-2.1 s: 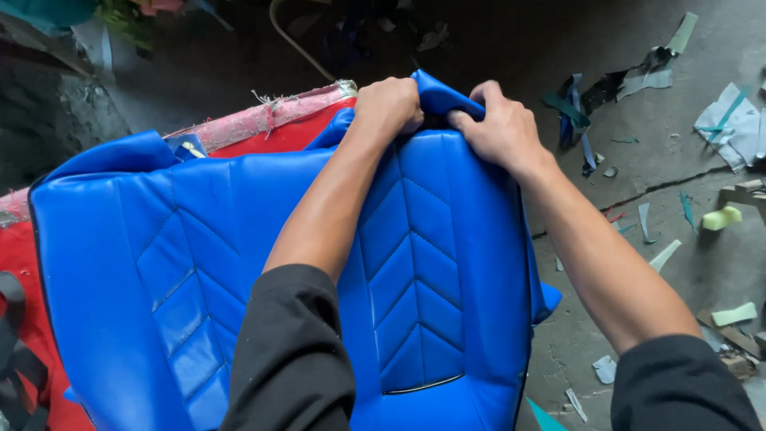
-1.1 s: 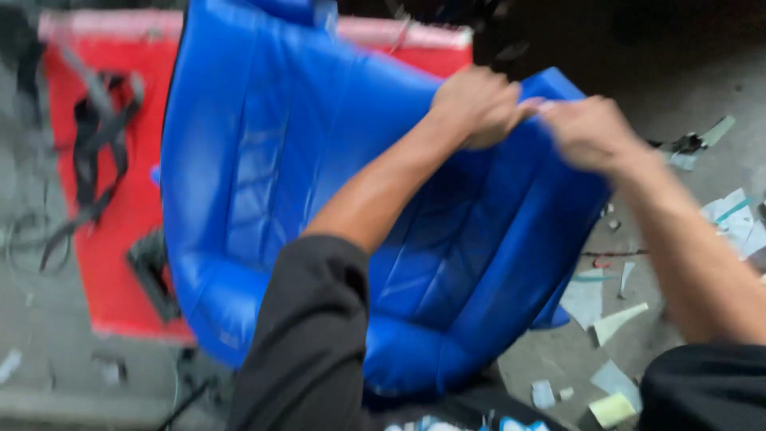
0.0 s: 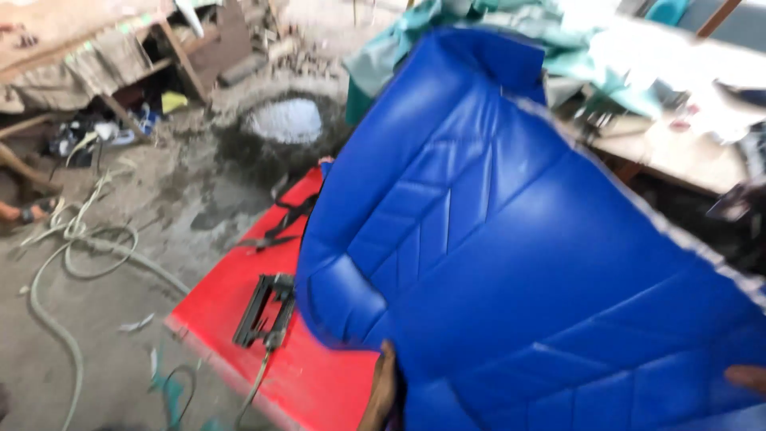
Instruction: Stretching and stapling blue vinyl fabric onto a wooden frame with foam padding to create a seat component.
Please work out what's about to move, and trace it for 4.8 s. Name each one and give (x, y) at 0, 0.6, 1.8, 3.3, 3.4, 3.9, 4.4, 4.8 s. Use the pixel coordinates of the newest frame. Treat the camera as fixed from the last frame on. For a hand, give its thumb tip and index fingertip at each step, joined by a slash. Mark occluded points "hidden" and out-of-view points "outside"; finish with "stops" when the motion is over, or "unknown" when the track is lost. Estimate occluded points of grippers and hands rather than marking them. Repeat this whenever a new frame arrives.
blue vinyl seat with wooden frame: (527, 251) (435, 292) (452, 281) (443, 296) (443, 290) (449, 294) (442, 289) (446, 288)
black pneumatic staple gun: (266, 311) (266, 311) (266, 311) outside outside outside outside outside
left hand: (387, 338)/(399, 341) (447, 361)/(453, 346) (352, 352)/(334, 349) outside outside outside outside/(352, 428) (400, 377)/(382, 392)
right hand: (676, 365)/(681, 340) (462, 400)/(471, 392) (423, 414)/(450, 389) (430, 416)/(447, 398) (430, 416)/(449, 395) (388, 381)/(417, 353) (397, 373)/(415, 378) (415, 367)/(406, 374)

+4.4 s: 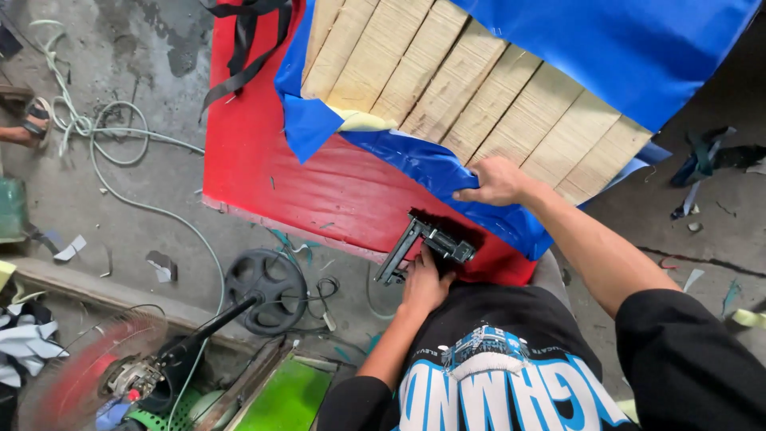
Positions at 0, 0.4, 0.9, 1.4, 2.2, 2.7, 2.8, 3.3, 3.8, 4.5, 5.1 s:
blue vinyl seat with wooden frame: (497, 66) (503, 60) (467, 68) (482, 50) (505, 38) (506, 31) (501, 35) (506, 48) (505, 56) (500, 55) (498, 59)
black pneumatic staple gun: (425, 249) (422, 259) (422, 259) (422, 259) (422, 259) (422, 259) (422, 259) (415, 253) (405, 218) (449, 233) (453, 241)
left hand: (456, 273)/(423, 244) (460, 196)/(444, 209) (449, 231)/(449, 249) (479, 175)/(472, 191) (466, 193)/(489, 151) (471, 149)/(478, 135) (470, 156)/(463, 131) (442, 273)/(418, 242) (428, 236)/(426, 242) (468, 245)/(461, 241) (470, 264)/(465, 264)
right hand: (456, 194)/(478, 191) (477, 185)/(466, 194) (437, 167)/(445, 139) (476, 143)/(465, 130) (491, 189)/(492, 173) (491, 160)/(497, 161) (486, 158)/(498, 160) (487, 150)/(498, 149) (497, 154)/(498, 150) (488, 155)/(497, 134) (528, 174)/(536, 163)

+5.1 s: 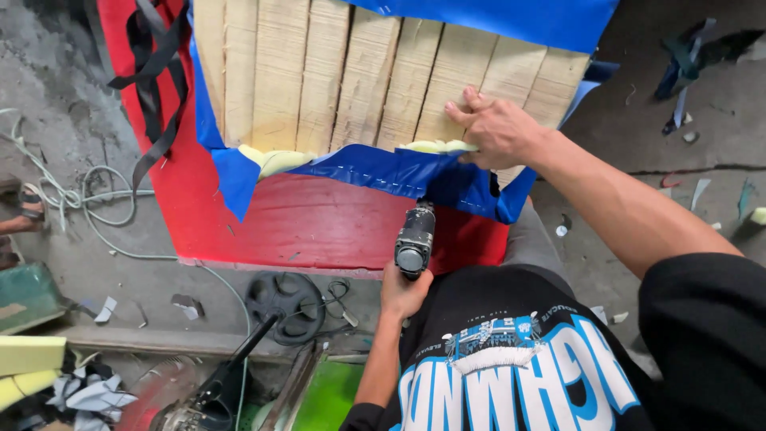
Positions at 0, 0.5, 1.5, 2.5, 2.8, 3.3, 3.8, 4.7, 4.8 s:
blue vinyl seat with wooden frame: (395, 54) (396, 48) (360, 42) (396, 50) (376, 30) (366, 48) (359, 62) (375, 65) (376, 66)
black pneumatic staple gun: (414, 242) (436, 241) (249, 250) (241, 226) (241, 226) (241, 226) (241, 226) (246, 251) (279, 250)
left hand: (423, 272)/(420, 272) (448, 268)/(443, 256) (265, 251)/(225, 250) (333, 215)/(321, 182) (324, 208)/(322, 202) (318, 178)/(318, 178) (313, 153)/(311, 141) (258, 252)/(250, 246) (286, 264)/(283, 270)
right hand: (461, 164)/(468, 148) (459, 157)/(447, 105) (364, 176)/(374, 165) (292, 140)/(281, 118) (267, 152)/(257, 132) (284, 133)/(273, 129) (312, 175)/(320, 119) (306, 138)/(319, 135) (311, 134)/(321, 136)

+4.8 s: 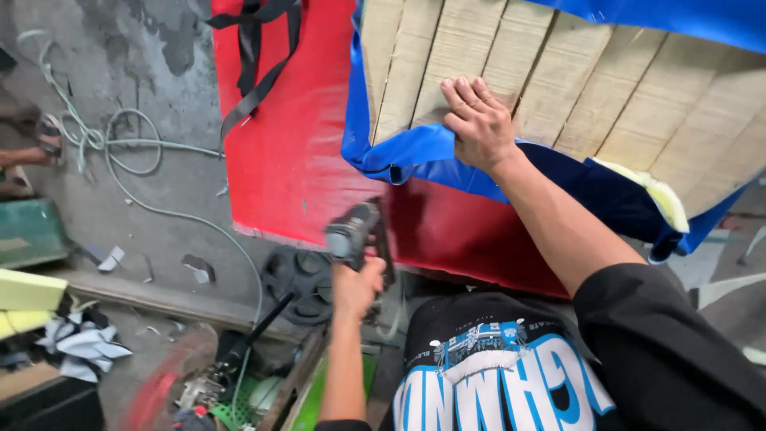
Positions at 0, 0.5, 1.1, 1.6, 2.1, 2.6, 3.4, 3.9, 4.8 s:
blue vinyl seat with wooden frame: (557, 54) (578, 48) (579, 41) (567, 39) (550, 39) (553, 38) (529, 28) (586, 52) (577, 59)
black pneumatic staple gun: (358, 239) (420, 214) (473, 214) (448, 258) (393, 230) (391, 207) (295, 206) (303, 191) (303, 191)
left hand: (376, 259)/(372, 265) (426, 243)/(423, 246) (477, 251)/(467, 237) (448, 284)/(435, 263) (402, 258)/(398, 258) (400, 231)/(398, 228) (317, 207)/(289, 199) (389, 201)/(399, 204) (404, 217)/(399, 217)
right hand: (448, 120)/(451, 123) (445, 112)/(449, 120) (453, 127)/(448, 119) (436, 137)/(431, 110) (386, 122)/(393, 89) (382, 114)/(396, 95) (427, 199)/(421, 193) (448, 305)/(455, 303) (403, 219)/(427, 213)

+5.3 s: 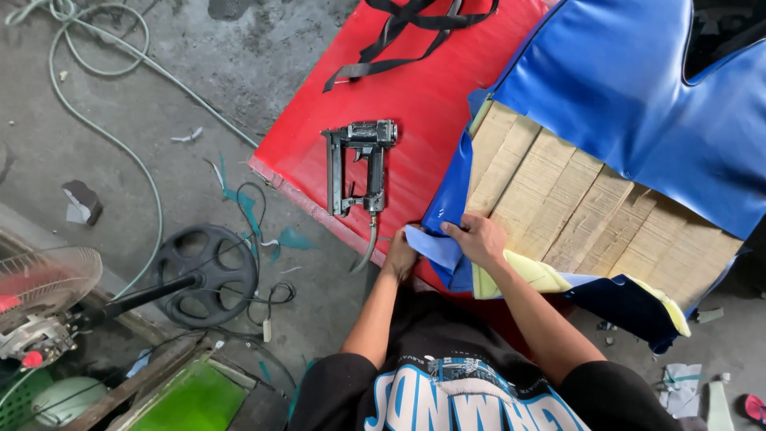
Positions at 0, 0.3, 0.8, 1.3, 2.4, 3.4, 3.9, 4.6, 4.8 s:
blue vinyl seat with wooden frame: (610, 168) (611, 170) (611, 166) (590, 165) (575, 146) (583, 140) (597, 162) (600, 169) (600, 172)
black pneumatic staple gun: (359, 164) (359, 164) (359, 164) (359, 164) (359, 164) (359, 164) (367, 202) (409, 223) (422, 234)
left hand: (426, 228)/(426, 229) (423, 229)/(427, 236) (433, 233)/(423, 232) (431, 217)/(431, 211) (436, 205)/(437, 206) (398, 186)/(374, 173) (384, 225)/(367, 213) (415, 245)/(408, 239) (432, 243)/(425, 240)
right hand: (445, 225)/(469, 238) (445, 223)/(466, 236) (455, 267)/(449, 223) (439, 236)/(450, 208) (441, 198)/(461, 198) (443, 180)/(462, 184) (446, 179)/(459, 186) (448, 175)/(455, 182) (448, 176)/(453, 181)

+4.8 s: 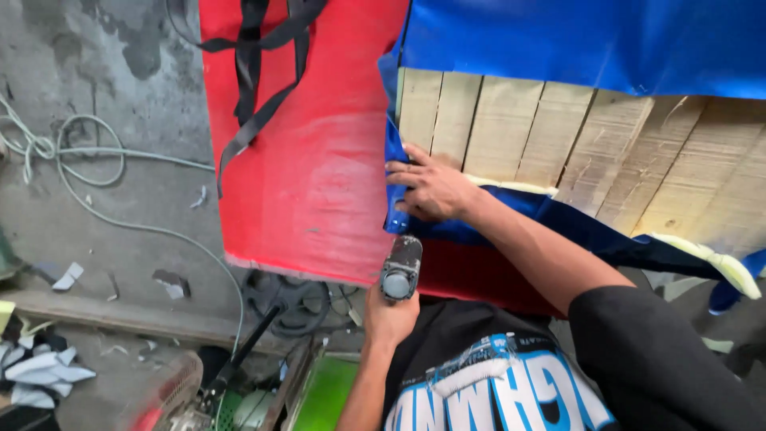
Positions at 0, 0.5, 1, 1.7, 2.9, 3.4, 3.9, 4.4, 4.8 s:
blue vinyl seat with wooden frame: (592, 108) (592, 110) (604, 105) (595, 84) (697, 114) (706, 97) (747, 117) (631, 101) (609, 82)
black pneumatic staple gun: (401, 268) (428, 279) (363, 262) (337, 222) (337, 222) (337, 222) (337, 222) (337, 222) (332, 217)
left hand: (411, 283)/(405, 277) (439, 291)/(427, 278) (378, 280)/(360, 270) (403, 213)/(368, 201) (699, 360)/(682, 347) (729, 317)/(731, 318) (756, 279)/(750, 276) (652, 256)/(655, 242) (370, 227)/(329, 207)
right hand: (396, 202)/(408, 198) (392, 201)/(410, 196) (391, 209)/(411, 200) (761, 258)/(738, 254) (647, 270)/(654, 269) (657, 254)/(646, 263) (694, 290)/(726, 243) (661, 258)/(664, 249) (656, 253)/(641, 246)

